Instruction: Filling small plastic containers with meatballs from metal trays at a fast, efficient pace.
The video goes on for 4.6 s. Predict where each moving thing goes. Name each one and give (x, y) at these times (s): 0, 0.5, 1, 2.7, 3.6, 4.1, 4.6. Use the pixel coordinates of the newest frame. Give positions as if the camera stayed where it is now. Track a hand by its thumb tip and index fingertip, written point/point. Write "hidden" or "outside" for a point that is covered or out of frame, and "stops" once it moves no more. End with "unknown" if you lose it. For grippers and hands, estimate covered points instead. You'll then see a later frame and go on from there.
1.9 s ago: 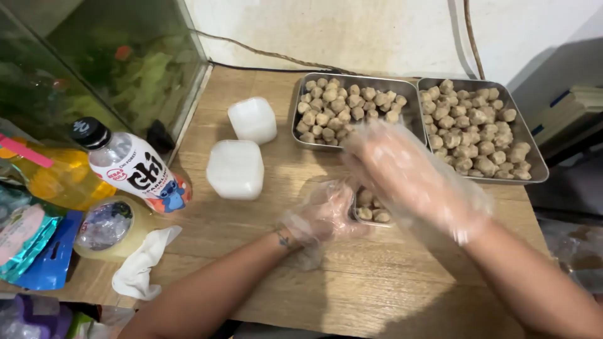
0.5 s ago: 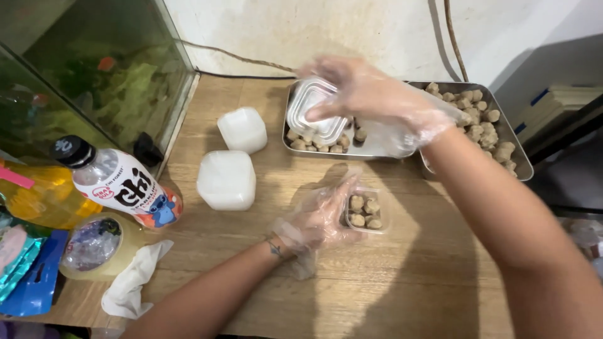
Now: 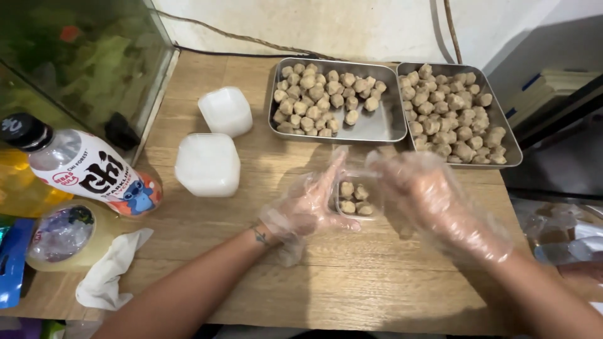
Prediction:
clear plastic lid: (374, 176) (353, 190) (361, 191) hidden hidden hidden hidden
small clear plastic container: hidden hidden hidden (212, 159) (212, 160) (295, 165) (359, 211)
left hand: (355, 235)/(343, 149) (355, 231)/(345, 154) (332, 190)/(334, 166) (165, 157)/(196, 159) (199, 193)/(208, 192) (266, 219)/(282, 201) (368, 243)/(379, 228)
right hand: (360, 187)/(350, 168) (353, 230)/(349, 201) (359, 225)/(356, 189) (327, 74)/(321, 73) (389, 121)/(383, 119) (370, 121)/(358, 107) (359, 126)/(350, 119)

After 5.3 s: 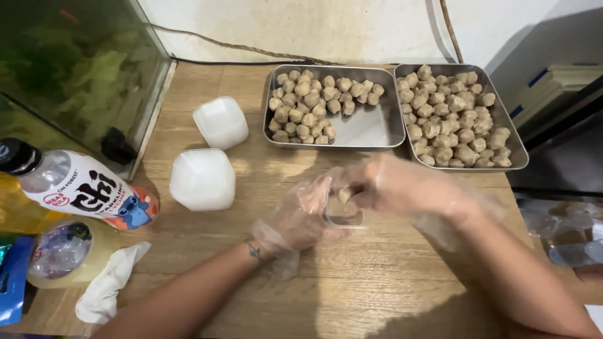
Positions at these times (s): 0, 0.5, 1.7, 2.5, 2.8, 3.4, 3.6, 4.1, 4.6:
clear plastic lid: hidden hidden hidden hidden hidden hidden hidden (222, 132) (315, 61)
pair of meatballs: (347, 195) (337, 217) (350, 215) stops
pair of meatballs: hidden hidden (341, 113) (344, 203) (338, 203) (348, 205) (351, 206) (360, 207) (360, 207)
left hand: (358, 239)/(348, 180) (355, 241)/(345, 177) (352, 238)/(346, 180) (368, 244)/(351, 163) (362, 239)/(343, 168) (315, 178)/(329, 122) (267, 131)/(243, 100) (236, 115)/(223, 105) (254, 51)/(299, 22)
right hand: (351, 216)/(341, 203) (347, 221)/(346, 220) (335, 126)/(336, 121) (337, 213)/(335, 205) (342, 219)/(342, 220) (345, 192)/(336, 226) (358, 184)/(351, 204) (381, 149)/(379, 149) (393, 152)/(395, 114)

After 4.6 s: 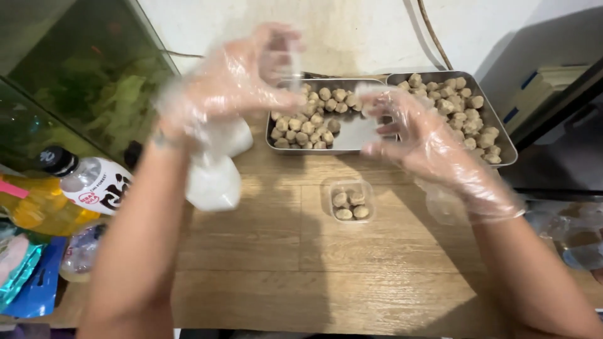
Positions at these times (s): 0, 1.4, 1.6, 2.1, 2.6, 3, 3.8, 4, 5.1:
small clear plastic container: (351, 202) (358, 208) (404, 238) (425, 269) hidden hidden hidden hidden hidden
clear plastic lid: (285, 68) (358, 204) (406, 235) (425, 267) hidden hidden hidden hidden hidden
small clear plastic container: hidden hidden hidden (205, 184) (212, 179) (212, 178) (358, 216) (353, 214) (353, 214)
pair of meatballs: (351, 213) (362, 220) (407, 247) hidden hidden hidden hidden hidden hidden
pair of meatballs: (348, 199) (358, 205) (404, 233) hidden hidden hidden hidden hidden hidden
left hand: (244, 65)/(279, 39) (339, 197)/(342, 187) (379, 220)/(385, 205) (301, 203)/(307, 202) (203, 198)/(200, 208) (206, 196)/(189, 192) (309, 172)/(327, 169) (319, 121)/(319, 119) (316, 110)/(312, 115)
right hand: (369, 145)/(369, 111) (330, 174)/(332, 142) (328, 128)/(334, 110) (311, 97)/(314, 91) (330, 138)/(330, 134) (348, 150)/(354, 156) (351, 148)/(346, 146) (367, 145)/(363, 143) (337, 134)/(330, 129)

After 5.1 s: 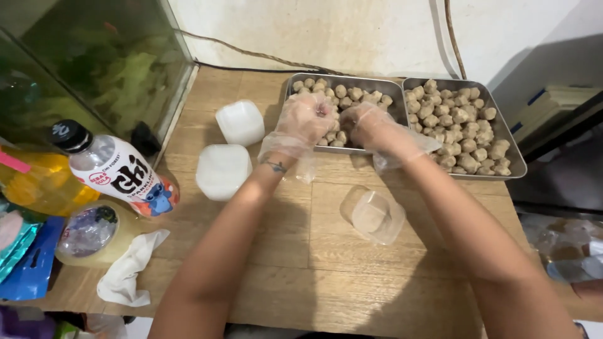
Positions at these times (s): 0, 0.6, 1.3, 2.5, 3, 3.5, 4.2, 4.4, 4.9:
pair of meatballs: (349, 127) (393, 219) (374, 226) stops
meatball: hidden hidden hidden (389, 202) (385, 207) (382, 213) stops
left hand: (332, 108)/(326, 113) (372, 228)/(367, 234) (368, 110)/(361, 123) (370, 217)/(376, 213) (390, 202)/(393, 217) (271, 129)/(281, 108) (254, 135)/(244, 98) (252, 128)/(249, 93) (257, 140)/(242, 111)
right hand: (349, 134)/(342, 128) (388, 233)/(371, 223) (385, 129)/(380, 123) (384, 233)/(373, 222) (382, 204)/(385, 221) (423, 171)/(410, 173) (450, 179)/(441, 165) (442, 179)/(434, 168) (439, 179)/(432, 169)

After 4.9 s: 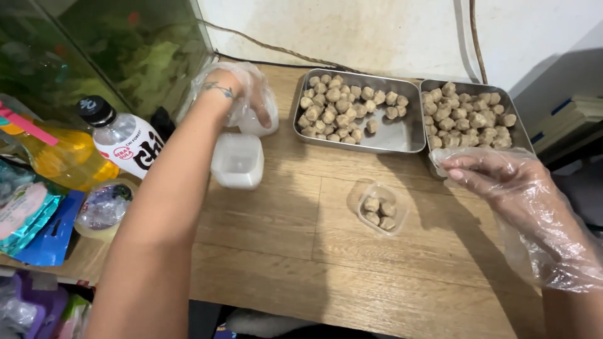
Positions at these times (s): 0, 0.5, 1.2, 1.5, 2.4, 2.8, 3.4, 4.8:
small clear plastic container: (383, 209) (383, 209) (383, 209) (387, 209) (395, 218) (427, 252) hidden hidden
clear plastic lid: (254, 108) (378, 113) (391, 202) (386, 207) (396, 216) (428, 251) hidden hidden
small clear plastic container: hidden hidden hidden hidden hidden (234, 160) (236, 158) (371, 215)
pair of meatballs: (380, 221) (380, 221) (380, 221) (384, 219) (393, 228) hidden hidden hidden
meatball: (371, 204) (371, 204) (371, 204) (374, 205) (382, 214) hidden hidden hidden
left hand: (269, 129)/(256, 100) (397, 106)/(385, 124) (362, 181)/(367, 172) (369, 190)/(373, 182) (373, 218)/(388, 196) (375, 211)/(356, 222) (221, 183)/(234, 180) (361, 238)/(367, 242)
right hand: (449, 177)/(443, 167) (449, 167)/(426, 158) (420, 216)/(417, 187) (408, 222)/(412, 198) (417, 198)/(404, 184) (320, 70)/(321, 72) (332, 111)/(330, 117) (365, 140)/(352, 133)

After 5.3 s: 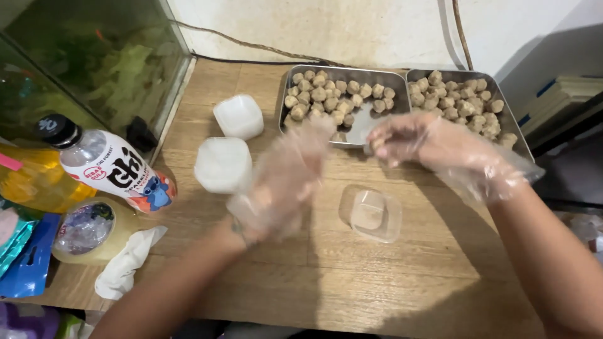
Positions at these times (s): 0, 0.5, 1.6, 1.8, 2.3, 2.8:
pair of meatballs: (381, 148) (395, 179) (367, 229) (367, 229) (367, 229) hidden
pair of meatballs: hidden hidden hidden (361, 119) (388, 134) (370, 218)
left hand: (306, 156)/(323, 156) (314, 111)/(328, 108) (365, 262)/(370, 170) (356, 217)/(355, 152) (246, 118)/(242, 122) (255, 116)/(245, 115)
right hand: (377, 157)/(366, 151) (396, 188)/(380, 179) (361, 136)/(361, 122) (351, 133)/(353, 119) (385, 133)/(378, 139) (365, 202)/(380, 244)

